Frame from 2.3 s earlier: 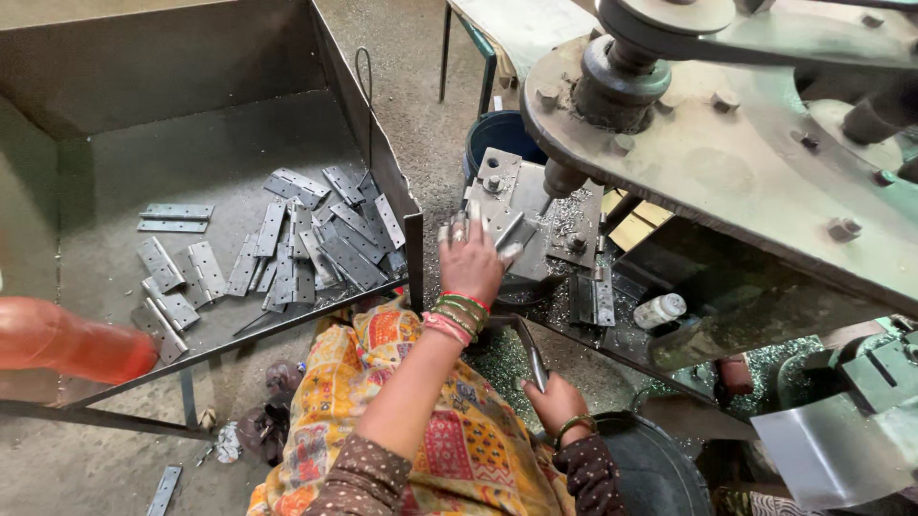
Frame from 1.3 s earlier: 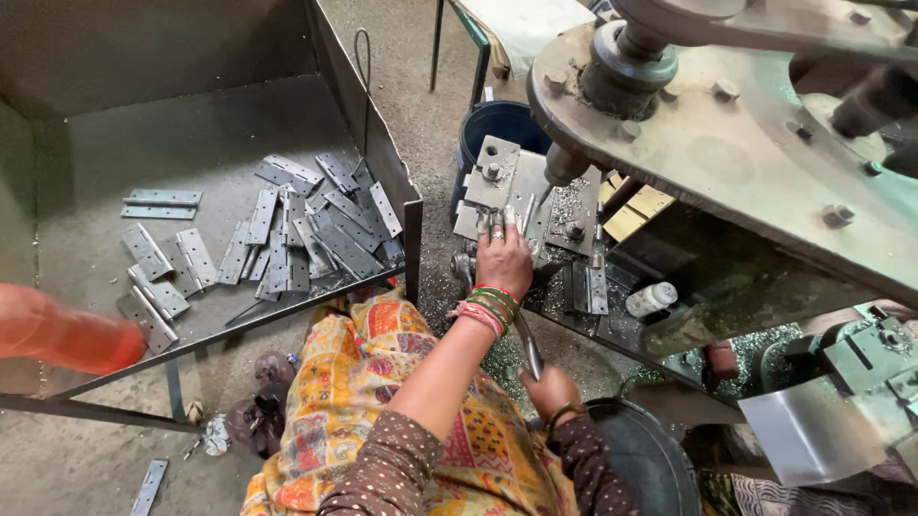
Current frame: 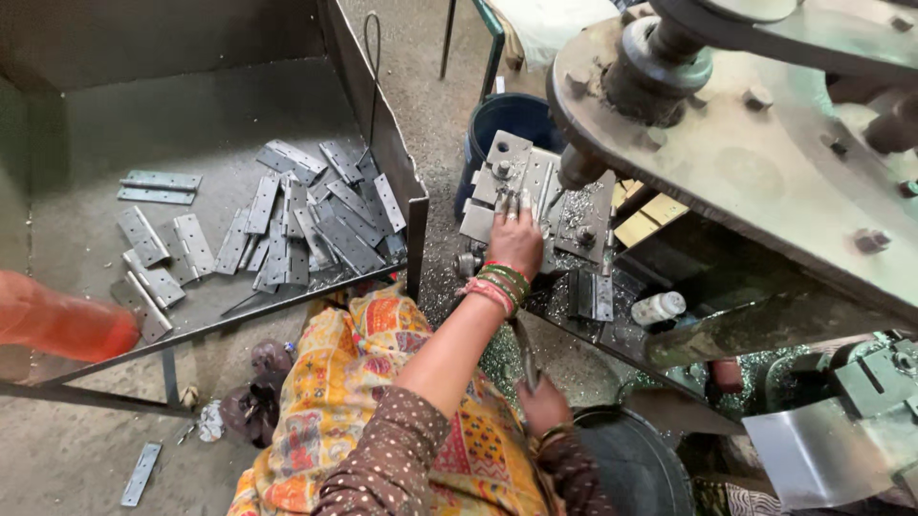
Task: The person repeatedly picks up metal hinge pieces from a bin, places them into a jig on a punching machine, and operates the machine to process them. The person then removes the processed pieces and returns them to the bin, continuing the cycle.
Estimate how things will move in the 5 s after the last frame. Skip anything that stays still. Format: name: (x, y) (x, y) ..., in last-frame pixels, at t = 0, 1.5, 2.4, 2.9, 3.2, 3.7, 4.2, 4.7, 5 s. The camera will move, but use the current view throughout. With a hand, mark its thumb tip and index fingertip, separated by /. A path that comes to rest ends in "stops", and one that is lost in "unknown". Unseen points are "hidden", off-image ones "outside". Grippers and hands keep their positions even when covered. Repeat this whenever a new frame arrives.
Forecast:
metal machine lever handle: (526, 358) (588, 351) (570, 363) (539, 351) (534, 349) (522, 356) (519, 354) (524, 354) (513, 356)
steel hinge: (261, 204) (255, 196) (298, 209) (519, 232) (531, 232) stops
left hand: (530, 234)/(527, 228) (271, 216)/(262, 204) (296, 230)/(273, 223) (511, 257)/(497, 230) (521, 268)/(515, 253) (522, 259)/(516, 245) (515, 256)/(512, 250) (514, 266)/(513, 252) (514, 264)/(511, 250)
right hand: (519, 380)/(534, 379) (565, 368)/(587, 371) (553, 381)/(576, 397) (526, 369)/(550, 376) (522, 368)/(544, 375) (513, 376)/(526, 377) (508, 375)/(524, 374) (513, 372)/(527, 374) (503, 371)/(518, 360)

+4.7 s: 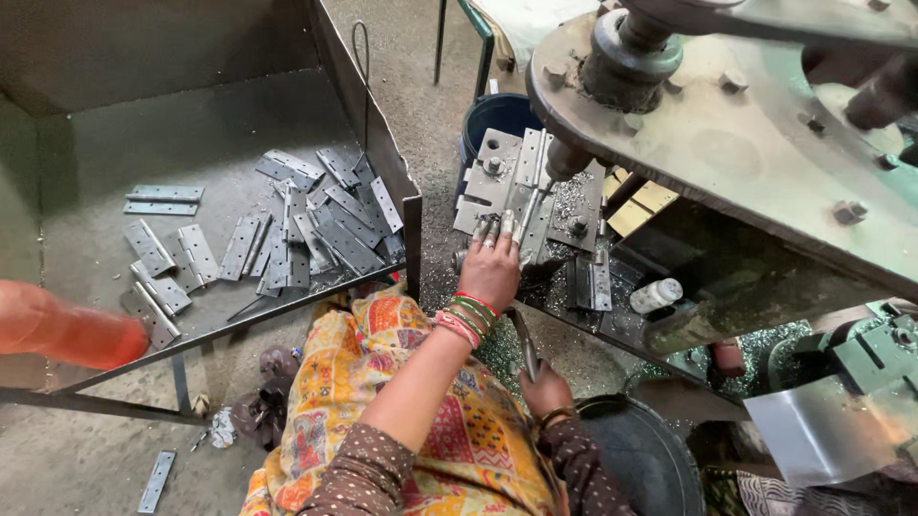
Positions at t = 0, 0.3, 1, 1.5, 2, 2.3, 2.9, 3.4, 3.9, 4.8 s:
steel hinge: (526, 219) (525, 218) (529, 199) (534, 188) (534, 171) (531, 177) (526, 222) (505, 227) (524, 208) (525, 213)
left hand: (512, 262)/(510, 248) (511, 260)/(508, 247) (518, 242)/(514, 237) (519, 233)/(518, 230) (521, 210)/(519, 209) (521, 216)/(516, 213) (553, 246)/(541, 238) (514, 260)/(501, 226) (527, 243)/(516, 226) (517, 245)/(513, 234)

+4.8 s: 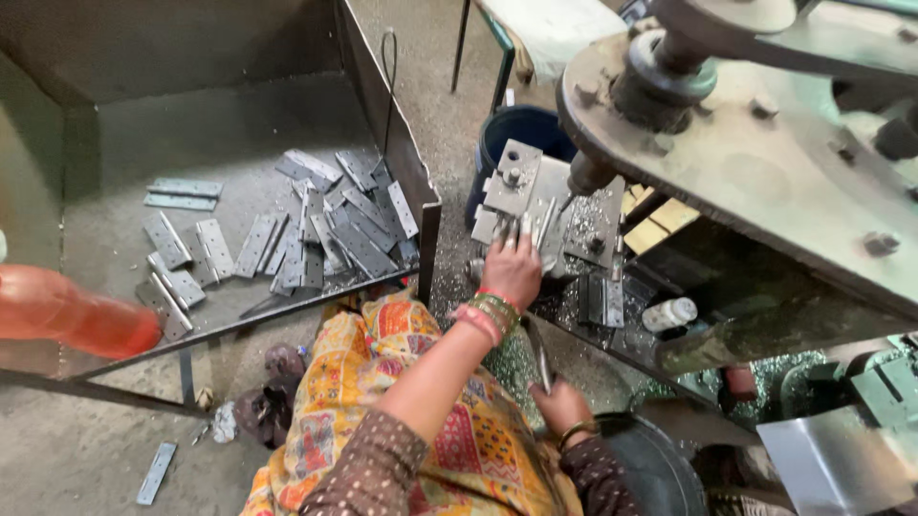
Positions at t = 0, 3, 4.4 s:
metal machine lever handle: (541, 361) (604, 353) (595, 370)
steel hinge: (539, 226) (544, 181) (544, 181)
steel hinge: hidden (344, 263) (317, 285)
left hand: (532, 259)/(528, 247) (363, 274)/(361, 271) (305, 259)/(297, 251)
right hand: (530, 384)/(548, 389) (586, 369)/(605, 382) (581, 395)/(600, 412)

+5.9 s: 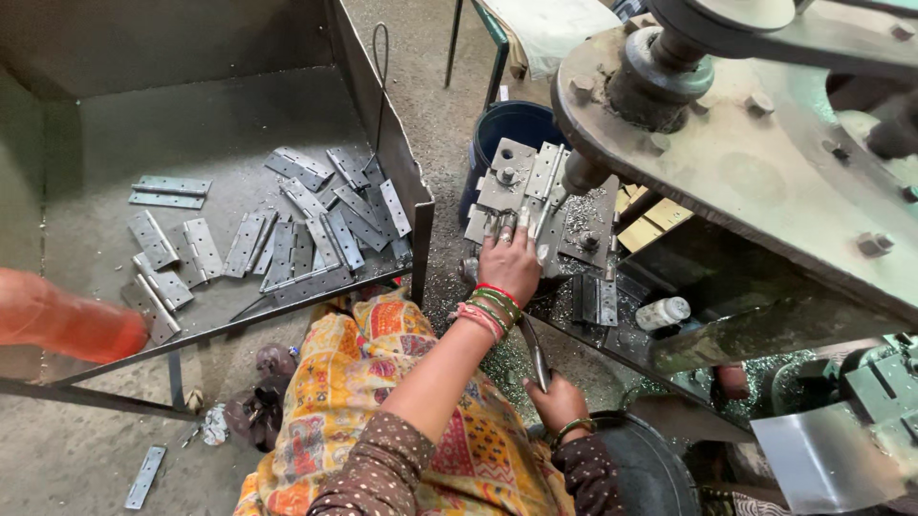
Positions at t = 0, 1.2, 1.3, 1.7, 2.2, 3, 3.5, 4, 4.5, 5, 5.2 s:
steel hinge: (536, 228) (538, 215) (539, 214) (538, 210) (547, 187) (540, 216) (547, 235) (531, 244) (538, 225) stops
left hand: (530, 257)/(526, 242) (528, 253)/(524, 245) (527, 251)/(524, 241) (529, 250)/(526, 241) (531, 237)/(531, 229) (527, 260)/(525, 251) (565, 266)/(560, 252) (523, 271)/(510, 242) (534, 255)/(527, 239) (528, 256)/(525, 243) (524, 260)/(522, 247)
right hand: (525, 382)/(542, 389) (533, 380)/(553, 386) (529, 380)/(546, 385) (525, 382)/(540, 385) (519, 385)/(534, 387) (529, 382)/(550, 391) (526, 375)/(548, 384) (525, 375)/(546, 385) (520, 383)/(534, 381) stops

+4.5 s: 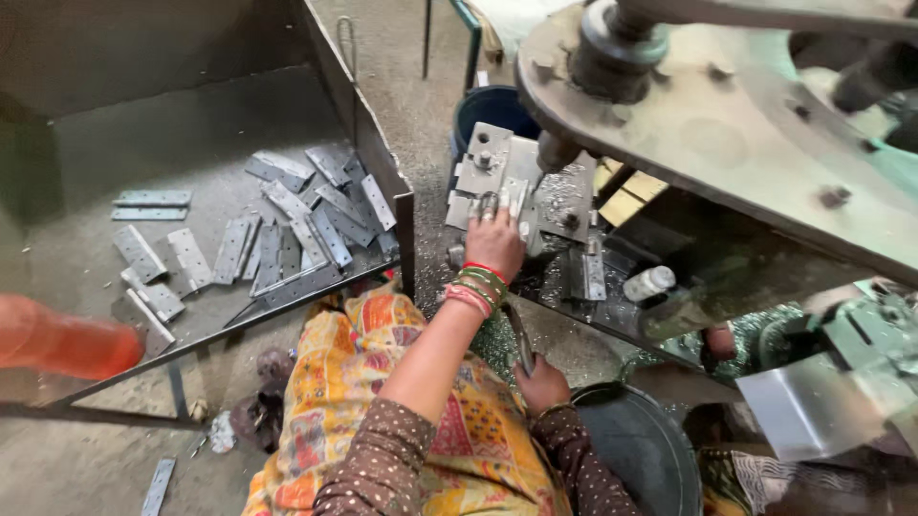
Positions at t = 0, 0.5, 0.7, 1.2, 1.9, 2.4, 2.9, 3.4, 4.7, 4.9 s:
metal machine lever handle: (522, 348) (518, 344) (517, 343) (517, 345) (521, 345) (519, 348) (571, 325) (616, 340) (616, 353) (613, 353)
steel hinge: (518, 208) (520, 208) (517, 207) (519, 193) (524, 178) (523, 158) stops
steel hinge: (235, 249) (235, 249) (235, 249) (235, 249) (235, 249) (235, 249) (235, 249) (246, 235) (238, 237) (226, 233)
left hand: (518, 239)/(509, 223) (511, 240)/(508, 227) (508, 244)/(505, 231) (511, 230)/(506, 215) (512, 227)/(511, 218) (515, 216)/(513, 215) (346, 260)/(328, 250) (248, 238)/(248, 236) (239, 236)/(231, 229) (226, 246)/(211, 225)
right hand: (515, 365)/(530, 362) (512, 360)/(527, 354) (510, 360)/(526, 358) (511, 367)/(526, 356) (515, 367)/(530, 364) (511, 361)/(526, 357) (558, 345)/(583, 350) (595, 354)/(614, 350) (595, 373)/(609, 369) (594, 373)/(608, 374)

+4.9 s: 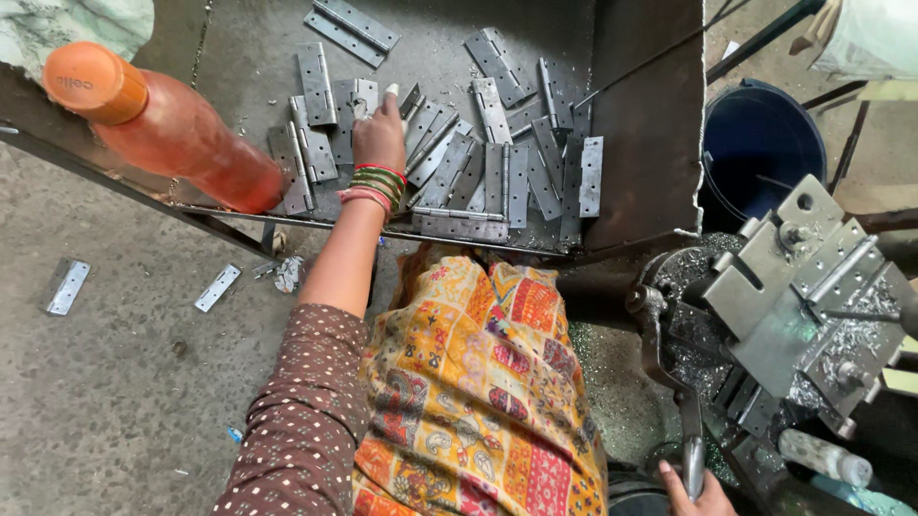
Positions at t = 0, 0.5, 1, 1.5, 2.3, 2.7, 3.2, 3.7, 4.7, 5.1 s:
metal machine lever handle: (693, 459) (653, 433) (635, 405) (588, 379) (609, 389) (600, 391) (594, 388) (627, 405) (625, 400) (606, 396)
steel hinge: (403, 110) (624, 221) (746, 331) (756, 313) (771, 281) (795, 271) (797, 247) (748, 369) (746, 338) (758, 306)
left hand: (389, 117)/(387, 85) (584, 200)/(577, 160) (710, 343)/(702, 309) (708, 321)/(710, 296) (709, 302)/(707, 287) (722, 296)/(723, 282) (735, 267)/(730, 259) (683, 367)/(693, 350) (703, 340)/(701, 313) (715, 319)/(711, 300)
right hand: (659, 463)/(670, 469) (632, 435)/(653, 443) (613, 415)/(632, 428) (573, 393)/(590, 393) (590, 405)/(601, 415) (583, 403)/(600, 401) (578, 401)/(591, 403) (605, 416)/(620, 435) (605, 414)/(616, 431) (589, 410)/(598, 415)

